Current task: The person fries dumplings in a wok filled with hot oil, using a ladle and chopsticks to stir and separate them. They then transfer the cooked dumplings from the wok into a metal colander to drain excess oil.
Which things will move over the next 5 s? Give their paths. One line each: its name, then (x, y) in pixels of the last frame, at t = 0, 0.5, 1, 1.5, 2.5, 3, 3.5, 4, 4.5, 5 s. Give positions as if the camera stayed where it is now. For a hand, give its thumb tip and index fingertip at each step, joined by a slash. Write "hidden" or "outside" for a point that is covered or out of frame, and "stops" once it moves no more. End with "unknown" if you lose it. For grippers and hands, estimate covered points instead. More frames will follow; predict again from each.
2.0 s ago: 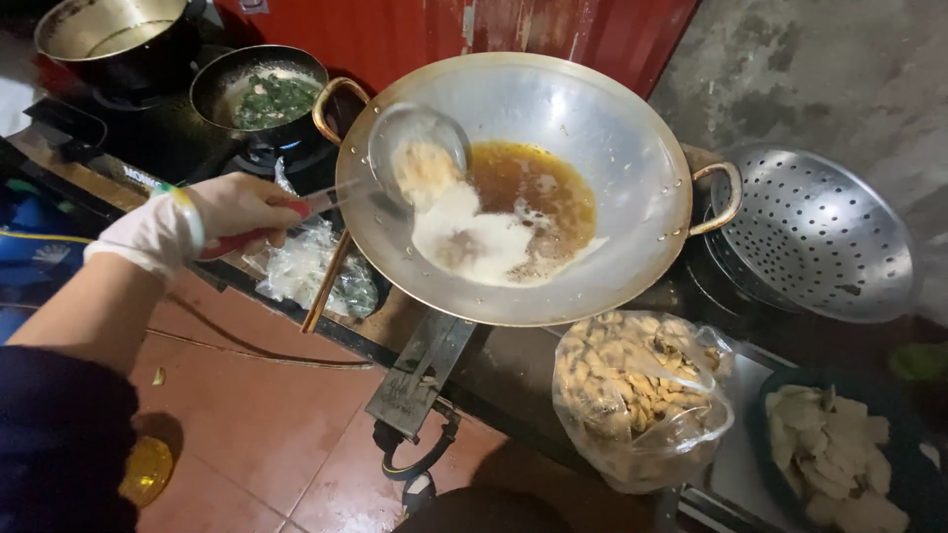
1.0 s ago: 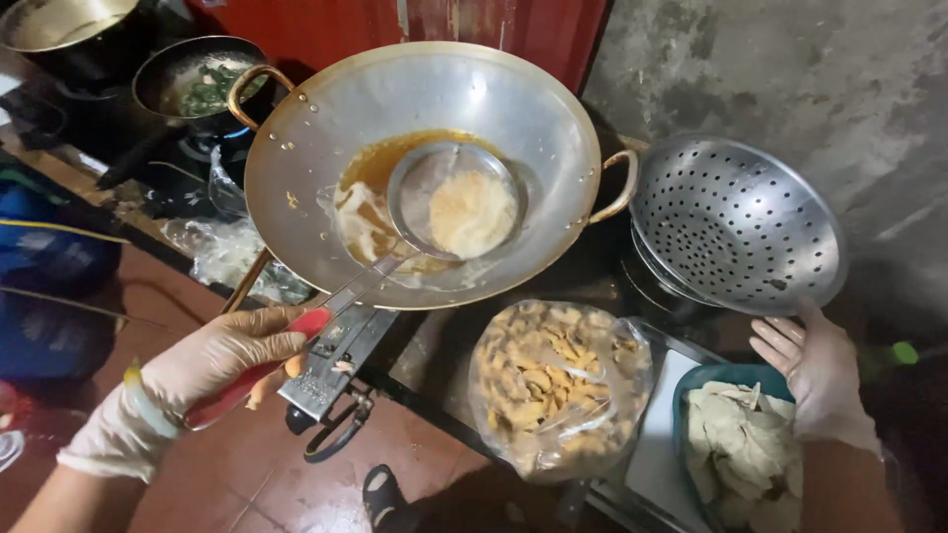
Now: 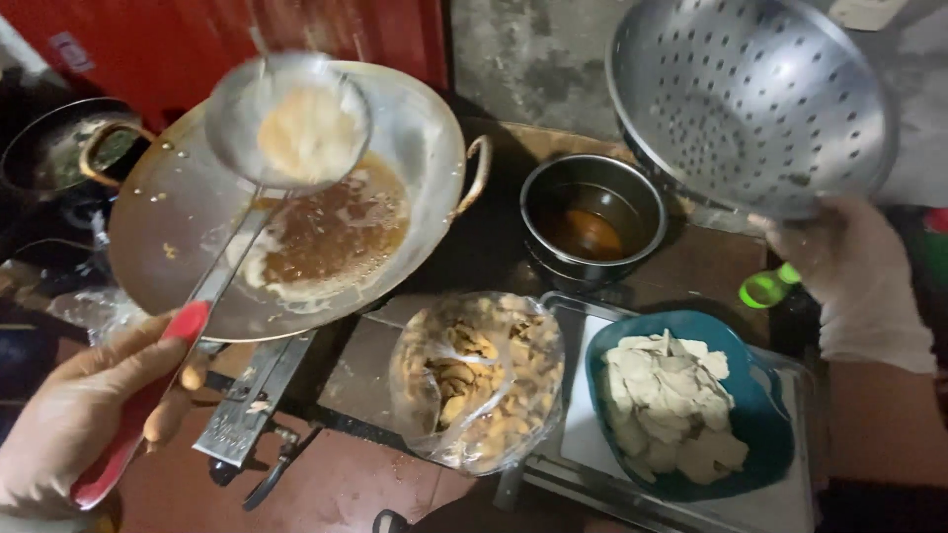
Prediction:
mesh skimmer with red handle: (287, 127) (588, 223) (591, 207) (456, 54) (252, 128) (164, 160) (161, 190) (176, 252) (192, 285) (231, 255)
metal colander: (751, 104) (824, 87) (784, 133) (688, 174) (602, 190) stops
teal plastic basket: (689, 404) (689, 404) (689, 404) (689, 404) (682, 405) (791, 402) (510, 130) (271, 153) (200, 160) (144, 133)
batch of flat white dumpling slices: (671, 406) (671, 406) (671, 406) (671, 406) (667, 404) (792, 409) (522, 143) (318, 180) (278, 241) (271, 218)
left hand: (176, 342)/(208, 319) (495, 329)/(506, 288) (503, 316)/(499, 297) (401, 290)/(402, 248) unknown
right hand: (777, 233)/(789, 206) (830, 230)/(873, 199) (835, 247)/(819, 209) (746, 261)/(740, 257) (720, 480)/(729, 462) (813, 364)/(792, 339) (573, 194)/(563, 115) (315, 116)/(312, 108) (266, 174)/(261, 197) (218, 126)/(224, 154)

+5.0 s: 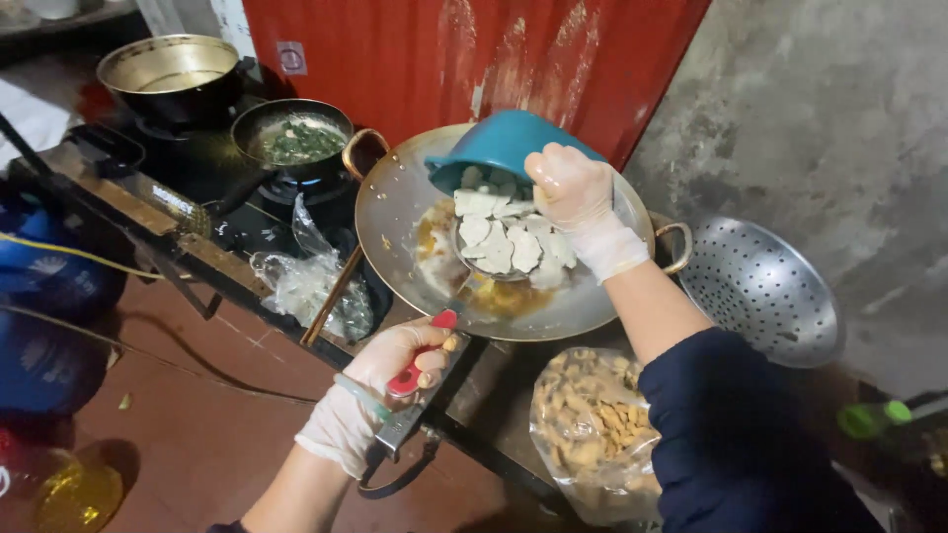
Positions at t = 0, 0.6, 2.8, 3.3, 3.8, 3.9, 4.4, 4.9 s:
mesh skimmer with red handle: (498, 258) (507, 257) (504, 212) (520, 240) (498, 250) (490, 259) (494, 257) (478, 255)
teal plastic basket: (507, 154) (519, 173) outside stops
batch of flat white dumpling slices: (511, 237) (512, 248) (500, 252) (509, 261) (492, 263) (494, 244) stops
clear plastic bag of tan food pieces: (600, 432) (600, 432) (600, 432) (600, 432) (600, 432) (600, 432) (600, 420) (677, 445)
left hand: (452, 339)/(453, 328) (470, 347)/(470, 334) (462, 313)/(466, 283) (451, 358)/(456, 321) (342, 347)/(405, 302) (340, 339)/(390, 307) (368, 335)/(390, 299) (341, 337)/(362, 302)

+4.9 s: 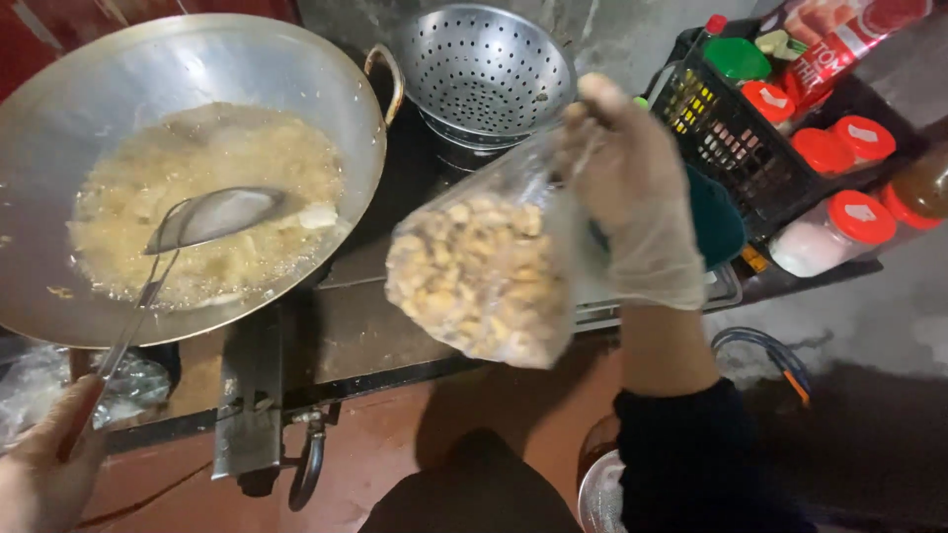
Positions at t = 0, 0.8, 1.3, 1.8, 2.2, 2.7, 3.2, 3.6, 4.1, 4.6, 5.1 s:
mesh skimmer with red handle: (213, 219) (241, 213) (262, 201) (261, 199) (133, 223) (196, 195) (240, 170) (230, 163) (250, 148) (300, 170) (227, 150)
batch of flat white dumpling slices: (207, 204) (207, 204) (207, 204) (207, 204) (207, 204) (207, 204) (207, 204) (207, 204) (202, 195) (229, 194) (224, 197)
clear plastic bag of tan food pieces: (486, 266) (615, 236) (582, 245) stops
pair of long wooden chopsticks: (80, 363) (80, 363) (80, 363) (80, 363) outside outside (259, 362) (154, 292) outside outside outside
left hand: (102, 431)/(90, 378) (129, 411)/(123, 356) (156, 387)/(166, 322) (71, 409)/(82, 365) outside outside (286, 367)/(271, 354) (193, 297)/(177, 274) (38, 243)/(55, 275) (21, 196)/(47, 195) (97, 210)/(104, 228)
right hand: (595, 90)/(583, 91) (660, 164)/(651, 142) unknown

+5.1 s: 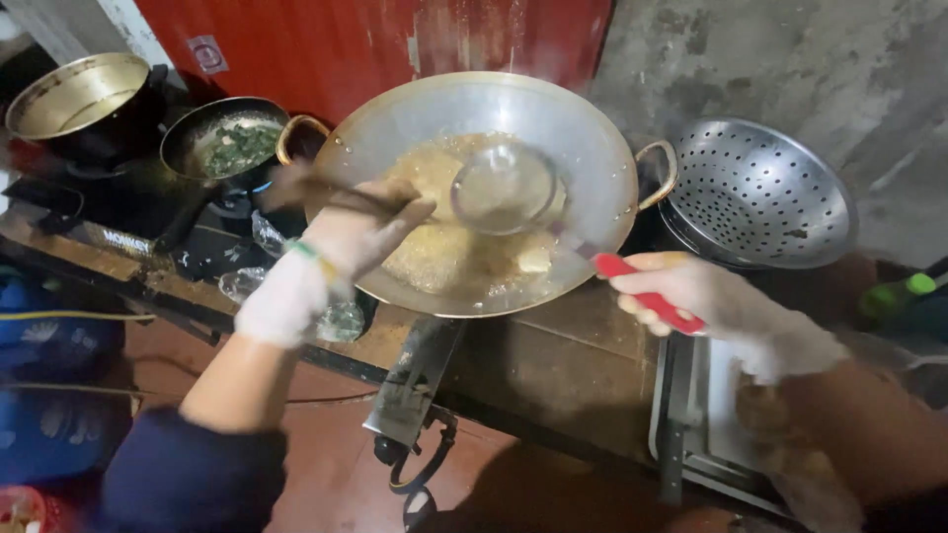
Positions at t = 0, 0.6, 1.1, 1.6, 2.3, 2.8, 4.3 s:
mesh skimmer with red handle: (507, 190) (577, 149) (464, 162) (512, 134) (510, 124) (530, 131) (498, 155)
batch of flat white dumpling slices: (467, 215) (478, 219) (460, 208) (487, 215) (476, 215) (478, 216) (469, 215)
pair of long wooden chopsticks: (353, 200) (280, 190) (276, 169) (201, 130) (260, 158) (193, 138) (268, 223)
left hand: (433, 211)/(421, 220) (367, 190)/(375, 187) (342, 162)/(342, 167) (304, 132)/(309, 136) (330, 148)/(335, 154) (299, 146)/(298, 154) (368, 223)/(370, 243)
right hand: (613, 287)/(603, 280) (654, 251)/(662, 242) (509, 271)/(524, 262) (568, 255)/(586, 254) (556, 237)/(566, 232) (594, 254)/(600, 238) (589, 315)/(586, 282)

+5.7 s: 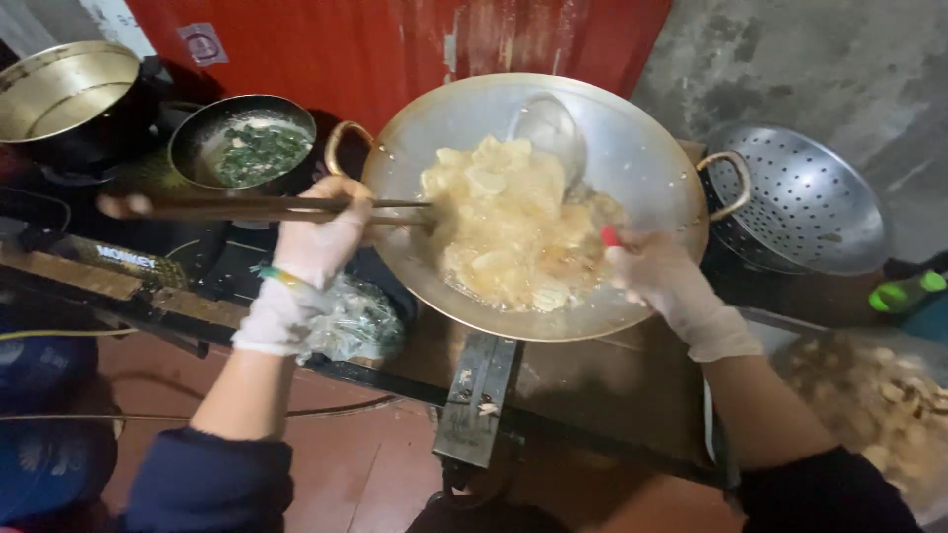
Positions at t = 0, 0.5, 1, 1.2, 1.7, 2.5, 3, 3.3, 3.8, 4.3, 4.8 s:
mesh skimmer with red handle: (548, 141) (549, 120) (540, 160) (618, 129) (566, 186) (590, 143) (584, 186) (595, 196) (580, 214) (588, 191) (639, 161)
batch of flat white dumpling slices: (511, 219) (506, 224) (513, 225) (509, 232) (518, 231) (531, 232) (529, 230) (514, 227) (512, 228) (523, 226) (515, 221)
pair of long wooden chopsticks: (274, 209) (304, 182) (388, 178) (272, 154) (341, 207) (401, 220) (352, 244) (301, 273) (314, 296) (352, 292) (409, 258)
left hand: (376, 199)/(378, 193) (389, 162)/(399, 159) (449, 165)/(447, 167) (387, 156)/(394, 153) (420, 198)/(418, 195) (465, 208)/(466, 210) (443, 230)/(451, 236) (418, 259)/(424, 263) (381, 259)/(391, 259) (456, 278)/(468, 282) (450, 236)/(459, 231)
right hand: (612, 250)/(612, 244) (645, 262)/(648, 251) (620, 283)/(627, 271) (686, 272)/(692, 261) (657, 307)/(649, 291) (701, 291)/(674, 279) (699, 320)/(672, 315) (708, 332)/(683, 327) (713, 362)/(692, 343) (716, 336)/(696, 327) (744, 304)/(733, 292)

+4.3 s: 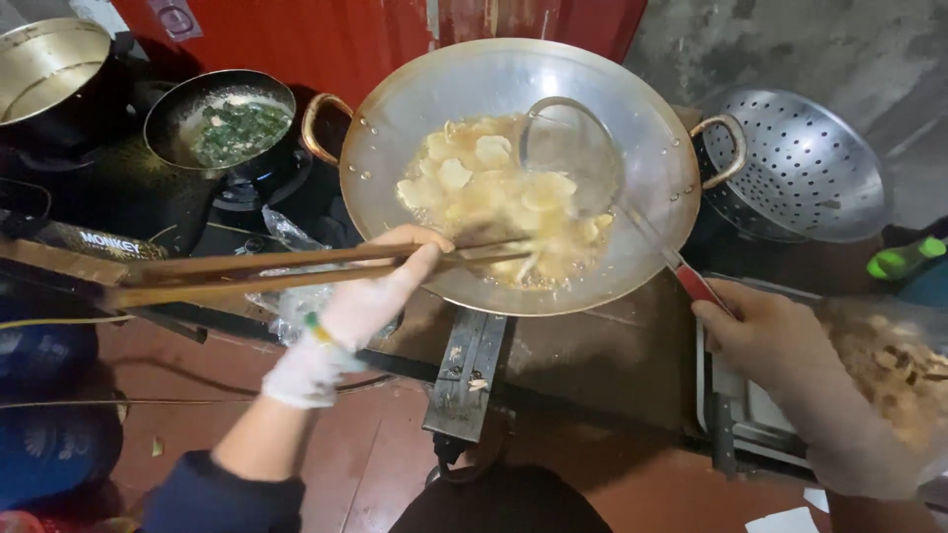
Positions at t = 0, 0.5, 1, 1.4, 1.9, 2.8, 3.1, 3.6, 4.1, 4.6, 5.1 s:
mesh skimmer with red handle: (572, 158) (626, 125) (573, 146) (511, 162) (607, 88) (602, 69) (557, 143) (557, 116) (562, 170) (627, 147) (518, 187)
batch of flat white dumpling slices: (504, 195) (498, 192) (513, 197) (480, 193) (502, 186) (508, 191) (507, 193) (507, 189) (505, 203) (515, 202) (502, 196)
pair of long wooden chopsticks: (326, 266) (392, 233) (295, 310) (365, 312) (273, 223) (226, 199) (248, 204) (294, 182) (282, 199) (206, 163) (262, 182)
left hand: (433, 250)/(447, 255) (433, 209)/(443, 204) (425, 299)/(451, 296) (455, 275)/(466, 275) (355, 190)/(361, 187) (329, 158)/(340, 147) (340, 187)/(351, 175) (390, 164)/(402, 164) (366, 197)/(378, 196) (306, 177)/(321, 180) (381, 205)/(393, 197)
right hand: (701, 305)/(682, 296) (732, 272)/(722, 260) (668, 261)/(650, 252) (655, 292)/(641, 294) (712, 222)/(705, 218) (699, 204)/(705, 195) (633, 253)/(639, 243) (691, 259)/(680, 233) (663, 283)/(640, 279) (734, 271)/(727, 257) (608, 289)/(606, 277)

